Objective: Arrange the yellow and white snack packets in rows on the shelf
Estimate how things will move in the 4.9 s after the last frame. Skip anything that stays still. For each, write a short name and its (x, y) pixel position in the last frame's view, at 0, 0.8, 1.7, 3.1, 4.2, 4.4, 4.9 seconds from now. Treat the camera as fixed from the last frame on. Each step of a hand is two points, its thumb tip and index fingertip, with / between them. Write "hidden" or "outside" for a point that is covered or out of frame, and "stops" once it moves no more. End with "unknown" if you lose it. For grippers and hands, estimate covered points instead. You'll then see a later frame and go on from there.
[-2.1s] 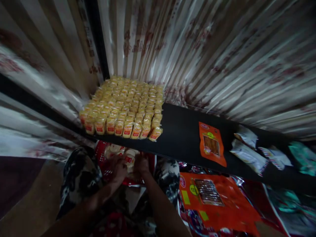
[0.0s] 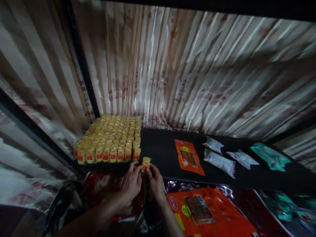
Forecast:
yellow snack packet with red label: (146, 164) (136, 157) (137, 159) (95, 159) (97, 155) stops
left hand: (138, 175)/(144, 167) (131, 173)/(135, 163) (133, 176)/(137, 165) (91, 170)/(94, 162) (94, 163)/(98, 163) (93, 165)/(96, 163) (83, 165)/(84, 159)
right hand: (148, 168)/(148, 164) (138, 162)/(137, 157) (140, 164)/(140, 159) (99, 166)/(99, 161) (101, 168)/(96, 162) (101, 168)/(97, 164) (100, 162)/(102, 155)

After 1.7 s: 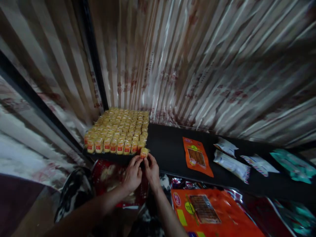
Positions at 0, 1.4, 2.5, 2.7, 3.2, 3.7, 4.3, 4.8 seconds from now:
yellow snack packet with red label: (144, 153) (104, 149) stops
left hand: (139, 169)/(143, 159) (100, 159)/(102, 152) (102, 153)/(106, 153) (101, 155)/(104, 154) (92, 154)/(93, 148) (91, 163)/(94, 154) (90, 162)/(94, 155) (91, 163)/(93, 151)
right hand: (146, 158)/(146, 154) (107, 156)/(107, 152) (108, 158)/(104, 152) (108, 158)/(105, 154) (108, 153)/(110, 146) (90, 142)/(86, 138) (88, 139)/(86, 138) (84, 138)/(84, 139)

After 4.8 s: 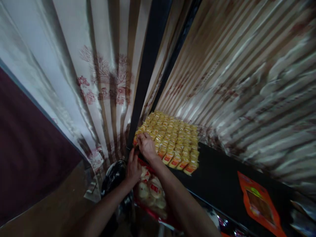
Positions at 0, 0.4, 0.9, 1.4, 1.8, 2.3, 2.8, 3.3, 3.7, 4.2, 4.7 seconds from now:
left hand: (136, 163)/(139, 151) (140, 158)/(138, 146) (140, 157)/(138, 145) (140, 157)/(139, 145) (140, 158)/(139, 147) (139, 158)/(141, 149) (138, 161)/(141, 151) (138, 160)/(142, 148) (139, 160)/(143, 148) (147, 159)/(147, 152) (146, 154)/(145, 148)
right hand: (139, 138)/(137, 138) (140, 137)/(138, 137) (137, 136)/(135, 136) (138, 136)/(137, 135) (152, 140)/(150, 137) (150, 144)/(150, 145) (145, 141)/(145, 142) (144, 139)/(143, 140) (159, 156)/(155, 150) (159, 166)/(156, 159) (153, 159)/(151, 151)

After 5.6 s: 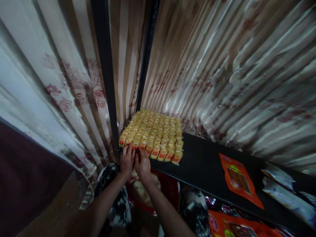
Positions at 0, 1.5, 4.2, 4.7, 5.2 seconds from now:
round white snack packet with red label: hidden hidden (154, 184) (160, 189) (158, 184)
left hand: (133, 151)/(132, 143) (134, 147)/(132, 146) (147, 187)/(148, 182) (153, 190)/(155, 185) (148, 178)/(152, 174)
right hand: (138, 155)/(136, 147) (142, 161)/(137, 154) unknown

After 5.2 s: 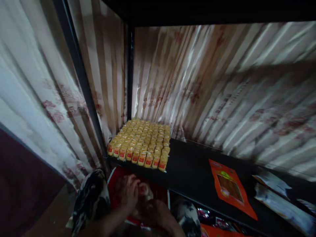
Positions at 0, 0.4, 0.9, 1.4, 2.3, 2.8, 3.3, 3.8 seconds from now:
left hand: (134, 185)/(139, 181) (134, 158)/(136, 150) (135, 156)/(136, 147) stops

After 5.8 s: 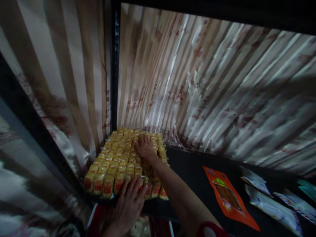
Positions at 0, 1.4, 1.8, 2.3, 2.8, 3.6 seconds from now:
left hand: (144, 198)/(147, 184) (155, 203)/(159, 192) (155, 204)/(159, 193) (155, 204)/(159, 192) (154, 205)/(158, 192) (155, 208)/(160, 197)
right hand: (136, 142)/(141, 135) (168, 149)/(160, 142) (172, 144)/(166, 141) (166, 139)/(156, 136) unknown

